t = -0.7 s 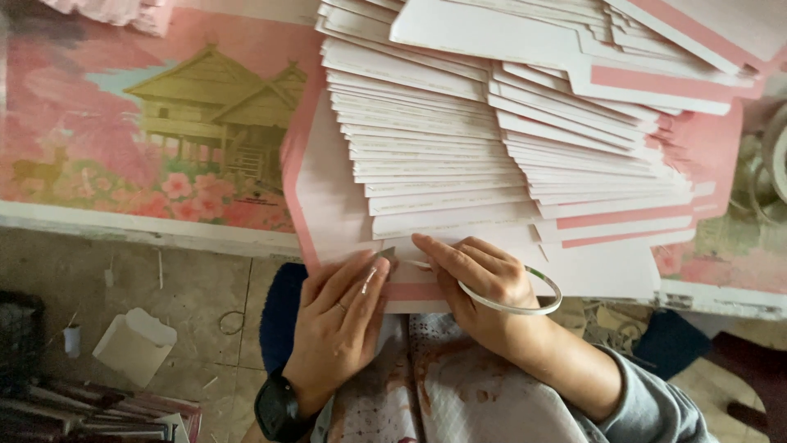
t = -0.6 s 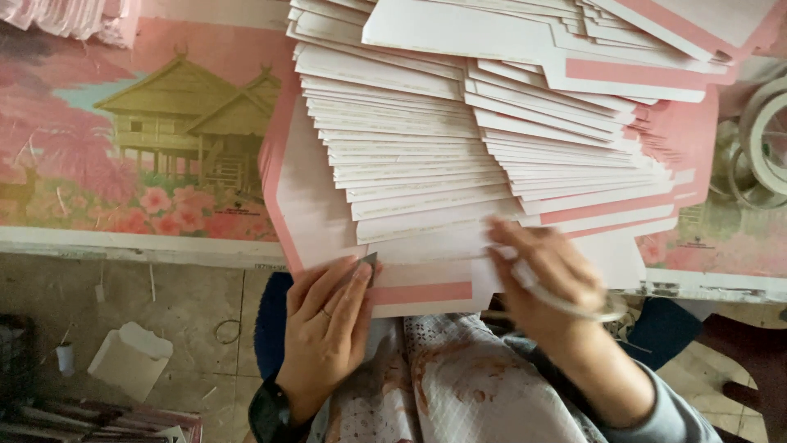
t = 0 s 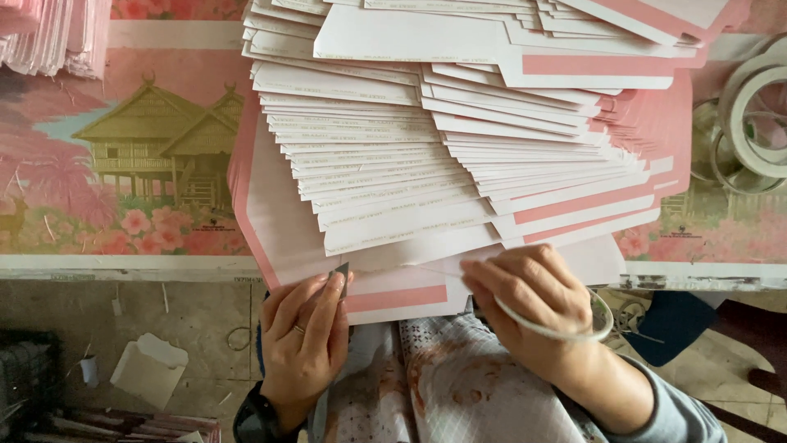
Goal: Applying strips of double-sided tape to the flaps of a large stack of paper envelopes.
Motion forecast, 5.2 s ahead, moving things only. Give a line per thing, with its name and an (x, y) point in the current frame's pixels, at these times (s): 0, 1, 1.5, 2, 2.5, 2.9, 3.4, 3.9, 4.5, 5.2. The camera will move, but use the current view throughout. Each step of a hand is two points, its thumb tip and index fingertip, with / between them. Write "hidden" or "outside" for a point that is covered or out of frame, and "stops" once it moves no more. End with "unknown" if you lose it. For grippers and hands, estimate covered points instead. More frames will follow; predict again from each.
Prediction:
thin, nearly used-up tape roll: (556, 315) (532, 278) (543, 270) outside outside outside stops
thick white double-sided tape roll: (764, 116) (764, 116) (764, 116) (764, 116) (764, 116) outside (503, 297) (476, 352) (485, 310) (510, 341)
small metal cutter blade: (342, 272) (354, 267) (456, 244) (384, 259) (390, 273) (360, 255) (504, 242) (460, 293) (450, 280) (414, 236)
left hand: (342, 302)/(339, 280) (361, 303)/(353, 279) (476, 302)/(458, 251) (374, 289)/(379, 265) (378, 289)/(394, 280) (355, 275)/(362, 263) (511, 309)/(495, 227) (450, 364)/(458, 281) (437, 340)/(457, 274) (455, 299)/(423, 231)
right hand: (472, 276)/(466, 265) (472, 238)/(466, 238) (509, 267)/(477, 216) (732, 179)/(758, 157) outside outside (581, 299)/(549, 275) (565, 349)/(526, 345) (542, 298)/(542, 279) (457, 373)/(438, 371)

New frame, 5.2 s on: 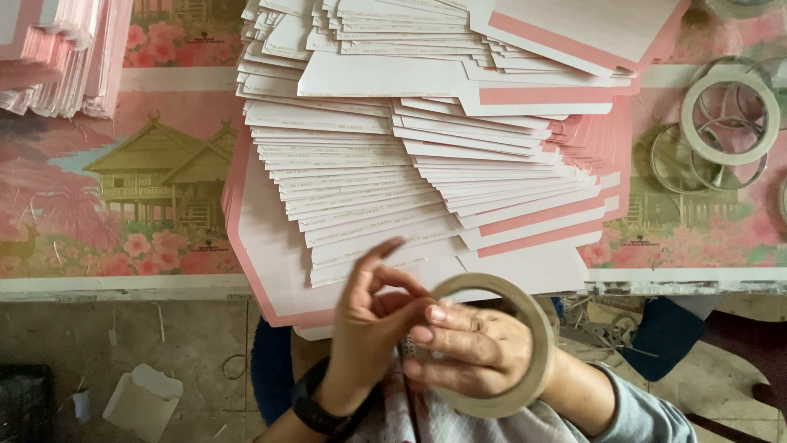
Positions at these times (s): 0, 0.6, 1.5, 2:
thick white double-sided tape roll: (484, 345) (547, 300) (683, 366) hidden
small metal cutter blade: (391, 247) (412, 253) (457, 262) (305, 244)
left hand: (429, 304)/(400, 243) (404, 290)/(410, 263) (460, 307)/(453, 260) (333, 300)/(300, 249)
right hand: (432, 372)/(413, 370) (470, 246)/(452, 229) (623, 324)/(573, 292) unknown

